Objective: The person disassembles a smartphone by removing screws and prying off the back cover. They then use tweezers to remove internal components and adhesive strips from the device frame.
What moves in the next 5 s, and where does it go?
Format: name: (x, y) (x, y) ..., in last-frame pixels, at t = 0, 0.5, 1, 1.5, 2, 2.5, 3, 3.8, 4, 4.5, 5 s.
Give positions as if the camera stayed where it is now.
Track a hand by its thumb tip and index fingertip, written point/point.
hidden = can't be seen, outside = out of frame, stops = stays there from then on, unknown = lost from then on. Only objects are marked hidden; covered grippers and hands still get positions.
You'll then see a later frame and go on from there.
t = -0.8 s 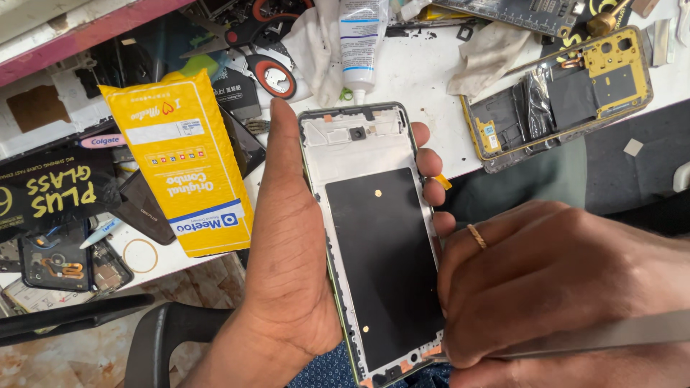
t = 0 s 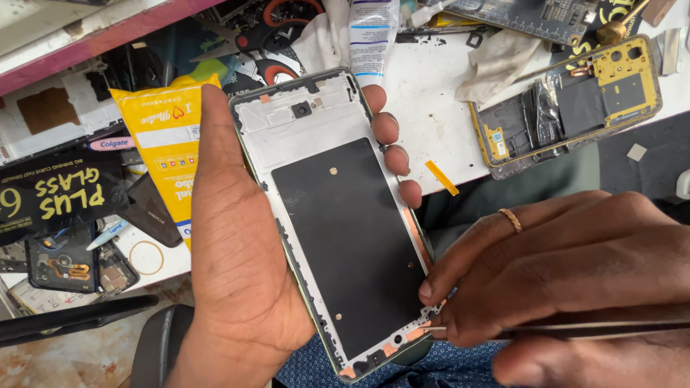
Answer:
silver smartphone frame with black panel: (336, 224) (328, 226) (320, 221) (335, 223) (333, 223) (334, 227) (320, 231) (375, 201) (378, 200) (360, 209) (304, 233)
long metal tweezers: (571, 330) (565, 319) (562, 334) (603, 330) (565, 319) (564, 314) (579, 289) (637, 292) (645, 285) (614, 285) (545, 303)
left hand: (200, 88)/(370, 95) (170, 100)/(351, 101) (146, 108)/(331, 89) (181, 103)/(358, 95) (180, 103)/(358, 93) (177, 108)/(355, 99) (172, 125)/(333, 104) (247, 61)/(420, 74) (254, 54)/(427, 77) (223, 73)/(398, 82) (156, 138)/(315, 109)
right hand: (513, 372)/(469, 332) (474, 353)/(465, 328) (463, 345)/(456, 324) (481, 367)/(455, 344) (487, 356)/(486, 332) (475, 348)/(485, 326) (477, 345)/(486, 328) (520, 337)/(515, 320) (522, 331)/(517, 315) (500, 337)/(505, 316) (453, 356)/(453, 328)

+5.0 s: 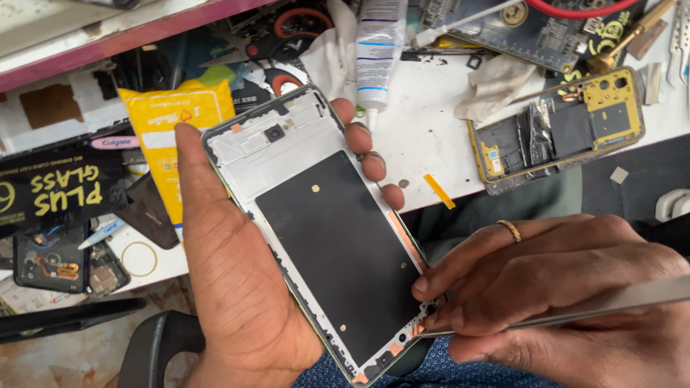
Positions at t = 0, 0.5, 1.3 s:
silver smartphone frame with black panel: (321, 235) (312, 240) (373, 205)
long metal tweezers: (561, 311) (529, 276) (613, 308)
left hand: (180, 133)/(339, 114) (167, 144)/(322, 114) (240, 74)/(412, 78)
right hand: (470, 361)/(468, 334) (458, 333)/(464, 321) (517, 337)/(520, 316)

